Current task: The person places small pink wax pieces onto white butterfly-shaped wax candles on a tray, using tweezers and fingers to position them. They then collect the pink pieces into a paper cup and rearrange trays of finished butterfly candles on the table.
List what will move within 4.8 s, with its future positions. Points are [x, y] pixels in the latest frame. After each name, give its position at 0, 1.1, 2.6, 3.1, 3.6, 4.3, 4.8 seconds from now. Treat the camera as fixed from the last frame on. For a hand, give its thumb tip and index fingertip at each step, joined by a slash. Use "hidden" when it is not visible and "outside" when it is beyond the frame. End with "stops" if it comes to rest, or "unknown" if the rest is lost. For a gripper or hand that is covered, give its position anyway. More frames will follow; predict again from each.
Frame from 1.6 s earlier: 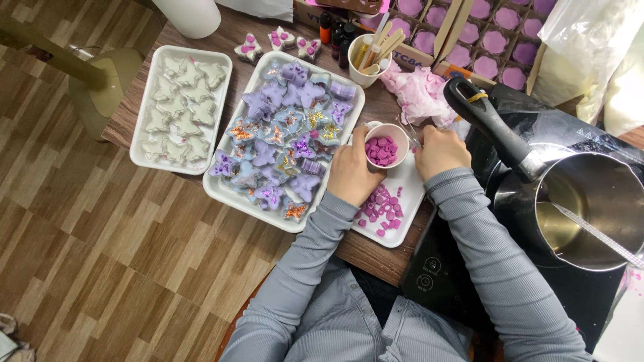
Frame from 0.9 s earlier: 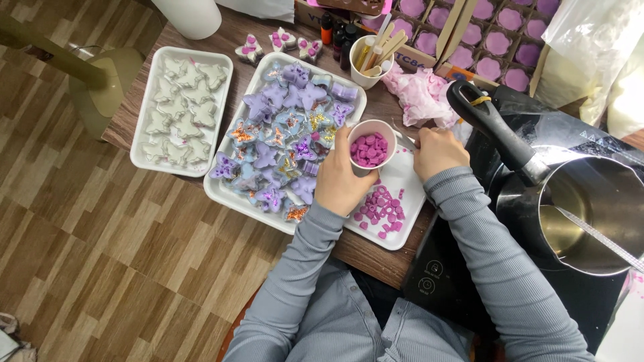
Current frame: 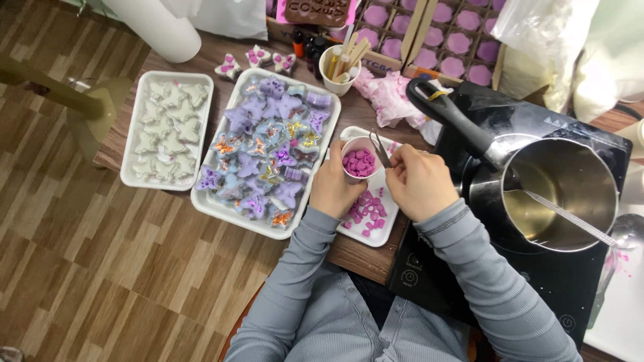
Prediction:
paper cup of pink wax pieces: [360, 160] [383, 159] stops
metal tweezers: [380, 150] outside hidden [640, 308] hidden hidden hidden
loose pink wax pieces: [366, 211] [366, 211] [366, 211] [366, 211] [364, 207] [365, 201] [381, 215]
left hand: [364, 182]/[343, 140] outside [573, 296]/[597, 263] [377, 225]/[375, 199] [348, 208]/[347, 189] [368, 227]/[359, 197] [367, 218]/[364, 203]
right hand: [390, 170]/[396, 166] outside [635, 265]/outside [408, 226]/[407, 204] [379, 231]/[357, 193] [377, 218]/[365, 204] [383, 165]/[380, 155]

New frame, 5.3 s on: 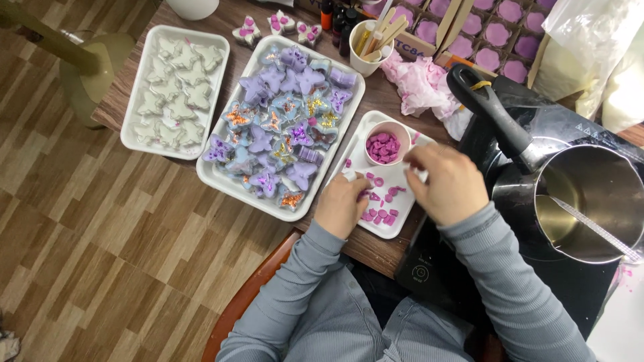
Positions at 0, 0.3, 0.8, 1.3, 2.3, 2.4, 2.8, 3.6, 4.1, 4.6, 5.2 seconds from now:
left hand: [366, 199]/[369, 185] [380, 184]/[381, 172] [408, 151]/[409, 131] [395, 182]/[392, 166] [358, 199]/[354, 176] [356, 202]/[351, 176] [349, 197]/[348, 185] [365, 208]/[356, 190] [360, 199]/[359, 189] [364, 194]/[369, 180] [365, 193]/[366, 181]
right hand: [405, 170]/[406, 159] [391, 215]/[391, 184] [389, 220]/[388, 189] [387, 202]/[389, 189] [386, 157]/[388, 144] [378, 174]/[381, 160] [369, 210]/[360, 180] [386, 204]/[381, 191] [388, 153]/[386, 137] [398, 214]/[394, 191] [385, 213]/[374, 197]

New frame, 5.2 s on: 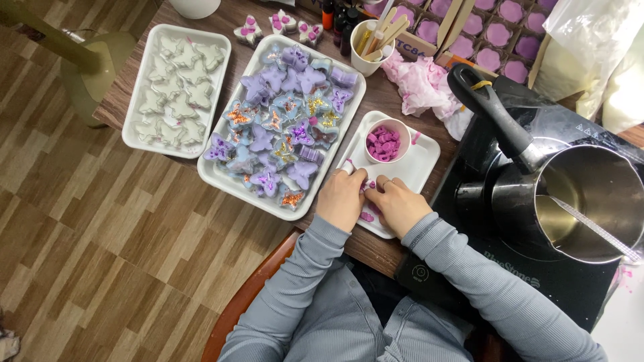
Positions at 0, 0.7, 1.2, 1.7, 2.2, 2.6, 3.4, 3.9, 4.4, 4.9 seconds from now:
loose pink wax pieces: [369, 201] [369, 212] [374, 209] [374, 209] [367, 202] [363, 208] [365, 203] [370, 192] [386, 143] [382, 145]
left hand: [361, 191]/[362, 179] [386, 150]/[386, 126] [357, 161]/[353, 143] [346, 177]/[353, 161] [352, 196]/[356, 171] [349, 198]/[351, 187] [358, 196]/[354, 186] [363, 193]/[360, 181] [382, 147]/[373, 128] [366, 159]/[361, 140]
right hand: [381, 211]/[370, 195] [383, 205]/[371, 194] [393, 164]/[392, 154] [385, 168]/[387, 157] [364, 216]/[361, 179] [371, 215]/[363, 188] [373, 196]/[368, 188] [375, 196]/[374, 189] [388, 139]/[389, 130] [395, 150]/[397, 139]

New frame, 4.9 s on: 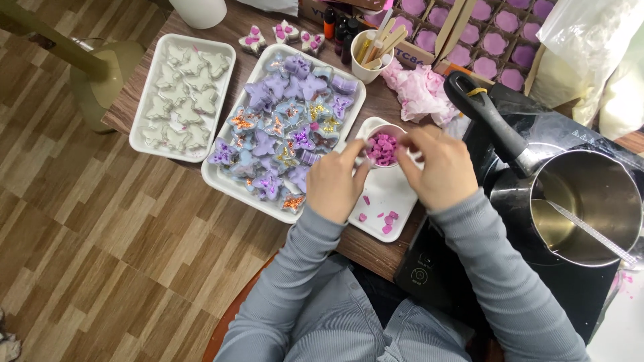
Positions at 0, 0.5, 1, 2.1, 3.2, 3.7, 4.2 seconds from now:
left hand: [369, 163]/[365, 144] [368, 216]/[363, 196] [369, 193]/[368, 194] [375, 163]/[376, 148] [376, 179]/[358, 127] [377, 173]/[357, 120] [376, 174]/[356, 122]
right hand: [398, 154]/[400, 144] [388, 231]/[386, 205] [387, 220]/[385, 200] [383, 214]/[375, 207] [396, 165]/[390, 150] [389, 154]/[383, 135] [385, 175]/[380, 123]

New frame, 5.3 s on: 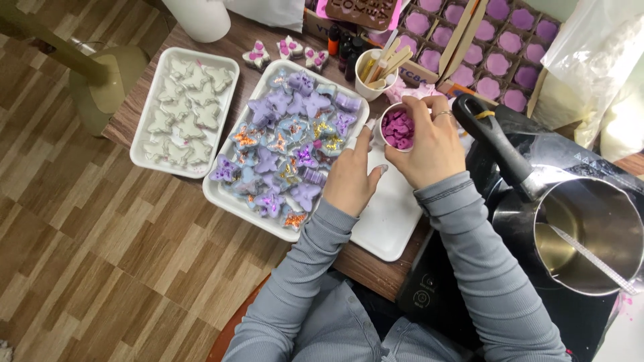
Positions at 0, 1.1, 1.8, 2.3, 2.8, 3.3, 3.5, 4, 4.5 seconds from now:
paper cup of pink wax pieces: [399, 128] [396, 114] [403, 110] stops
loose pink wax pieces: [399, 129] [395, 115] stops
left hand: [384, 170]/[365, 127] [387, 156]/[372, 110] [366, 183]/[351, 143] [329, 188]/[318, 154] [270, 180]/[254, 155] [205, 179]/[185, 160] [181, 176]/[147, 166] [174, 169]/[152, 169] [177, 170]/[160, 176]
right hand: [391, 146]/[405, 100] [378, 127]/[401, 90] [368, 169]/[376, 133] [332, 179]/[329, 154] [277, 170]/[273, 152] [219, 153]/[213, 145] [212, 147]/[205, 141] [208, 146]/[207, 139] [204, 148]/[201, 139]

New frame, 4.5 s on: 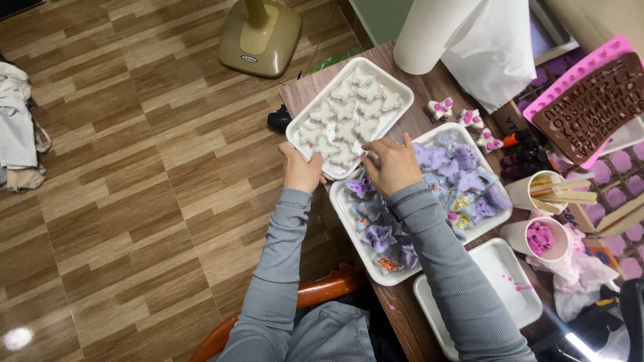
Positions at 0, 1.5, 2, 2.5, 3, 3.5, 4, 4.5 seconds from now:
tray of white butterfly candles: [350, 118] [495, 254] [516, 306] [516, 313] [517, 307] [518, 310] [534, 311] [533, 312]
small white foam tray: [478, 299] [478, 299] [478, 299] [478, 299] [478, 299] [478, 299] [478, 299] [451, 349]
left hand: [317, 154]/[299, 148] [429, 292]/[416, 256] [455, 350]/[445, 309] [447, 337]/[470, 320] [458, 303]/[466, 285] [498, 327]/[505, 299] [456, 318]/[463, 286] [445, 336]/[457, 330]
right hand: [365, 158]/[365, 149] [517, 318]/[539, 288] outside/[554, 335] outside/[549, 350] outside/[543, 345] outside/[540, 342] outside/[558, 352] outside/[561, 352]

